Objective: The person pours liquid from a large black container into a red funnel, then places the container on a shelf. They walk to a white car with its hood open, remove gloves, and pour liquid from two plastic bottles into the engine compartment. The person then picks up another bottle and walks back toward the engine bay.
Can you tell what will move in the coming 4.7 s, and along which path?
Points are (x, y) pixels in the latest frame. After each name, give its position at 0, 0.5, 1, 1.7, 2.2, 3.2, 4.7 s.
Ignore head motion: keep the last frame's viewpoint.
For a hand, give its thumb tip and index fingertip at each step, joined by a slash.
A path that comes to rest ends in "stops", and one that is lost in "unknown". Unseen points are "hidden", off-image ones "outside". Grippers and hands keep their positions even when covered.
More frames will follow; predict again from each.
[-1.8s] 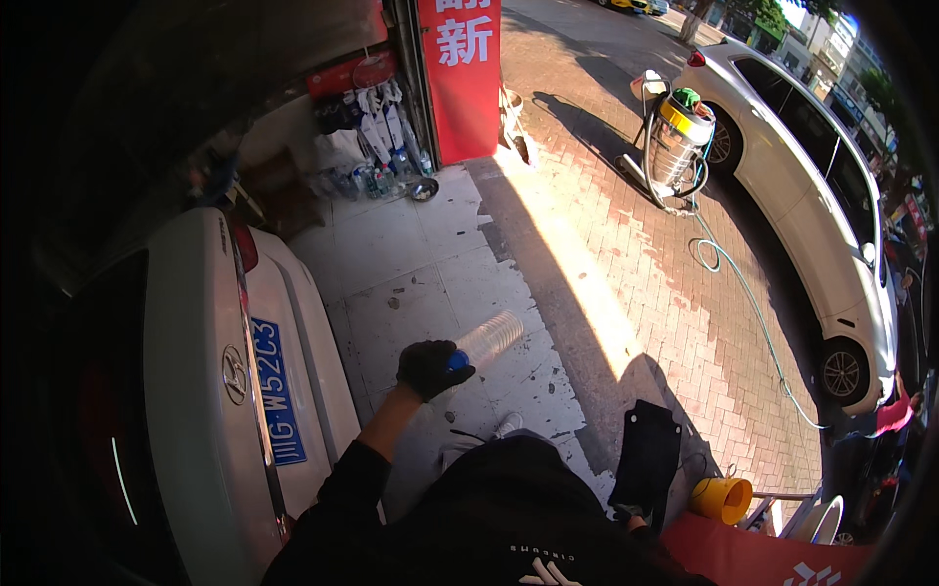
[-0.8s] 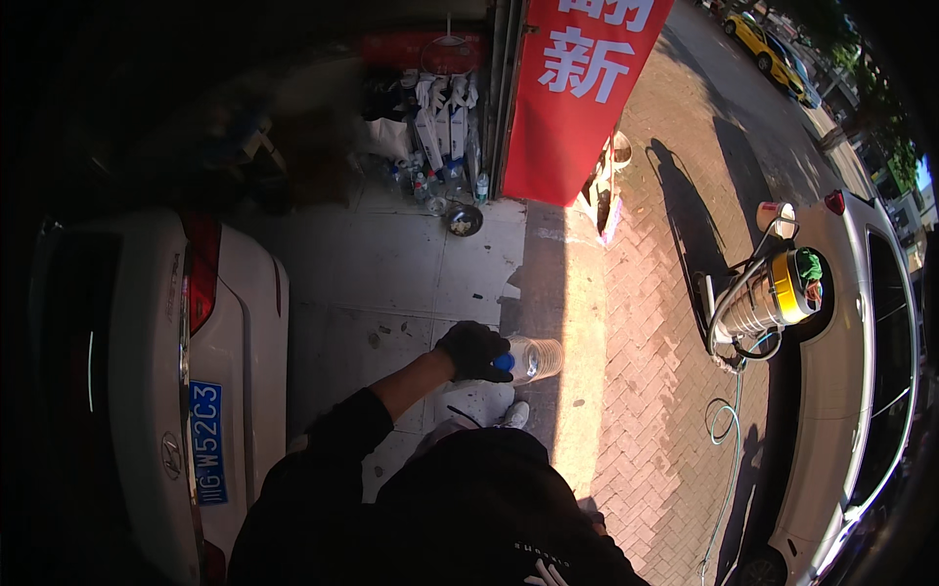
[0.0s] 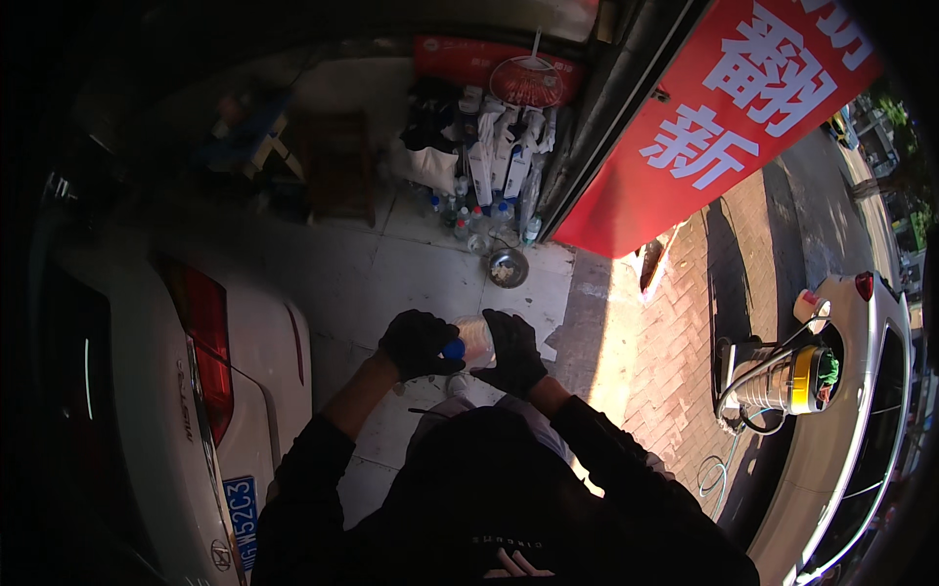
clear plastic bottle with blue cap: (472, 343) (445, 232) (380, 212) (391, 219) (398, 219) (415, 207) hidden
clear water bottle with red neck ring: (477, 221) (477, 221) (477, 221) (477, 221) (476, 219) (491, 217) outside
red bottle cap: (477, 209) (477, 209) (477, 209) (477, 209) (476, 208) (486, 205) outside
left hand: (457, 366)/(450, 338) (433, 244)/(425, 221) (393, 203)/(382, 196) (403, 200)/(396, 193) (395, 212)/(386, 197) (406, 215)/(401, 196) outside
right hand: (476, 371)/(489, 314) (446, 255)/(453, 211) (485, 249)/(495, 242) (471, 246)/(479, 246) (477, 220)/(488, 215) (487, 213)/(499, 213) (341, 489)/(339, 475)

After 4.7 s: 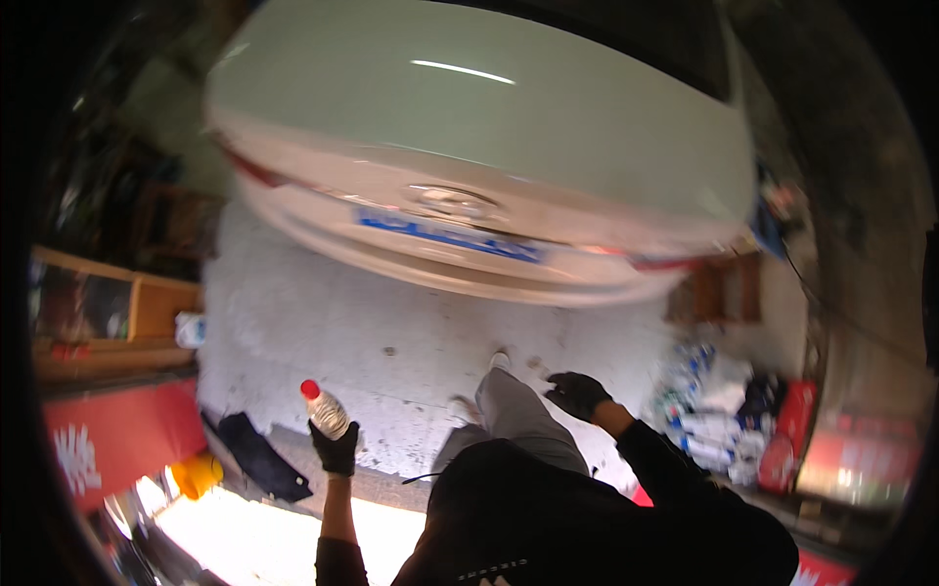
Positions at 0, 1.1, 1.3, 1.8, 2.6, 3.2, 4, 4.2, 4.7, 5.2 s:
clear water bottle with red neck ring: (327, 413) (132, 155) (150, 95) (211, 6) outside outside outside outside outside outside
red bottle cap: (310, 390) (131, 142) (150, 83) outside outside outside outside outside outside outside
left hand: (350, 425)/(315, 413) (144, 167)/(136, 168) (161, 104)/(154, 105) (215, 10)/(219, 11) outside outside outside outside outside outside
right hand: (546, 396)/(549, 383) (173, 116)/(177, 113) (184, 77)/(189, 76) (289, 37)/(294, 38) outside outside outside outside outside outside

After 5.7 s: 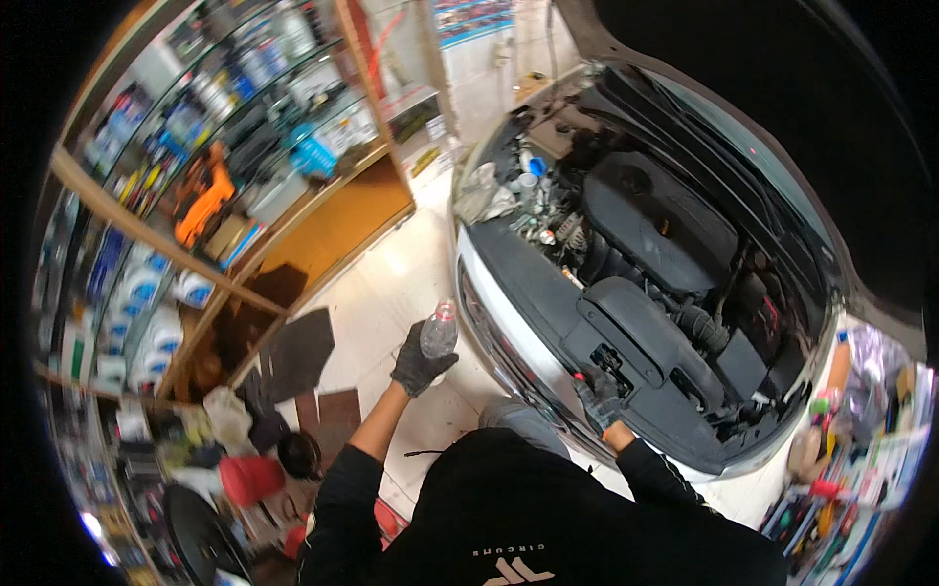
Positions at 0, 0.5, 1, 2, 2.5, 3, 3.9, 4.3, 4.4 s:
clear water bottle with red neck ring: (439, 334) (475, 205) (483, 189) (493, 191) stops
red bottle cap: (580, 378) (575, 337) (534, 385) (495, 369) (494, 368) (499, 371) stops
left hand: (457, 359)/(432, 322) (472, 223)/(473, 197) (482, 200)/(491, 186) (489, 199)/(500, 180) stops
right hand: (576, 381)/(583, 367) (569, 340)/(580, 336) (531, 380)/(546, 385) (490, 364)/(505, 371) (487, 362)/(503, 370) (493, 366)/(508, 372) stops

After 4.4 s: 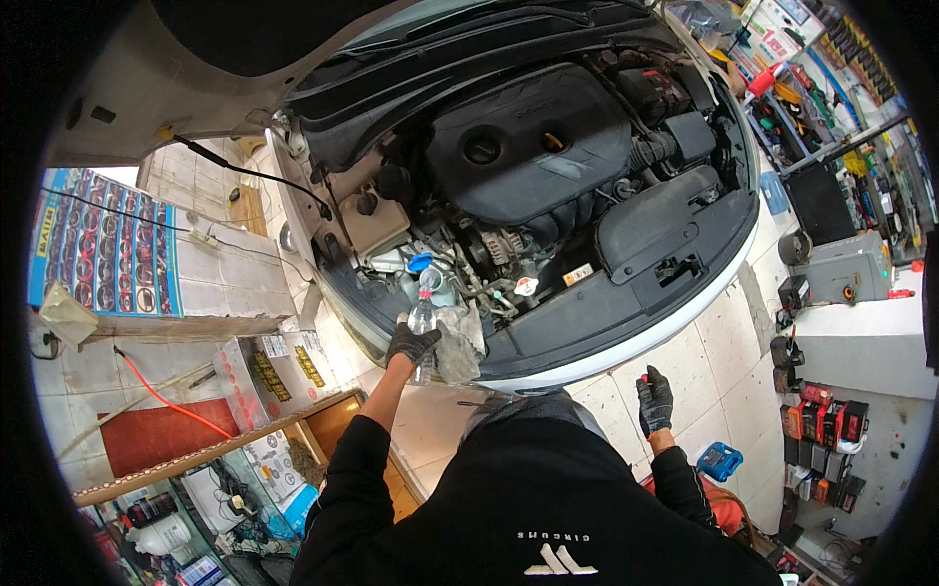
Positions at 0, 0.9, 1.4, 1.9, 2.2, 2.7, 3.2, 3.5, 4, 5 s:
clear water bottle with red neck ring: (421, 327) (417, 317) (415, 320) (415, 328) (442, 338) (456, 380) (468, 376) (481, 374) (531, 402) (556, 374)
red bottle cap: (646, 378) (641, 374) (641, 373) (617, 348) (535, 310) (497, 349) (519, 362) (547, 359) (575, 372) (615, 391)
left hand: (438, 335)/(402, 315) (436, 322)/(412, 325) (432, 312)/(421, 323) (421, 307)/(429, 312) (460, 344)/(450, 313) (465, 388)/(482, 359) (473, 373)/(492, 369) (489, 356)/(510, 362) (541, 423)/(566, 371) (530, 388)/(565, 356)
right hand: (639, 383)/(647, 370) (635, 378)/(643, 365) (634, 377)/(641, 366) (613, 351)/(619, 339) (534, 320)/(535, 302) (504, 358)/(488, 334) (523, 376)/(508, 350) (548, 371)/(538, 343) (602, 381)/(591, 371) (637, 377)/(627, 392)

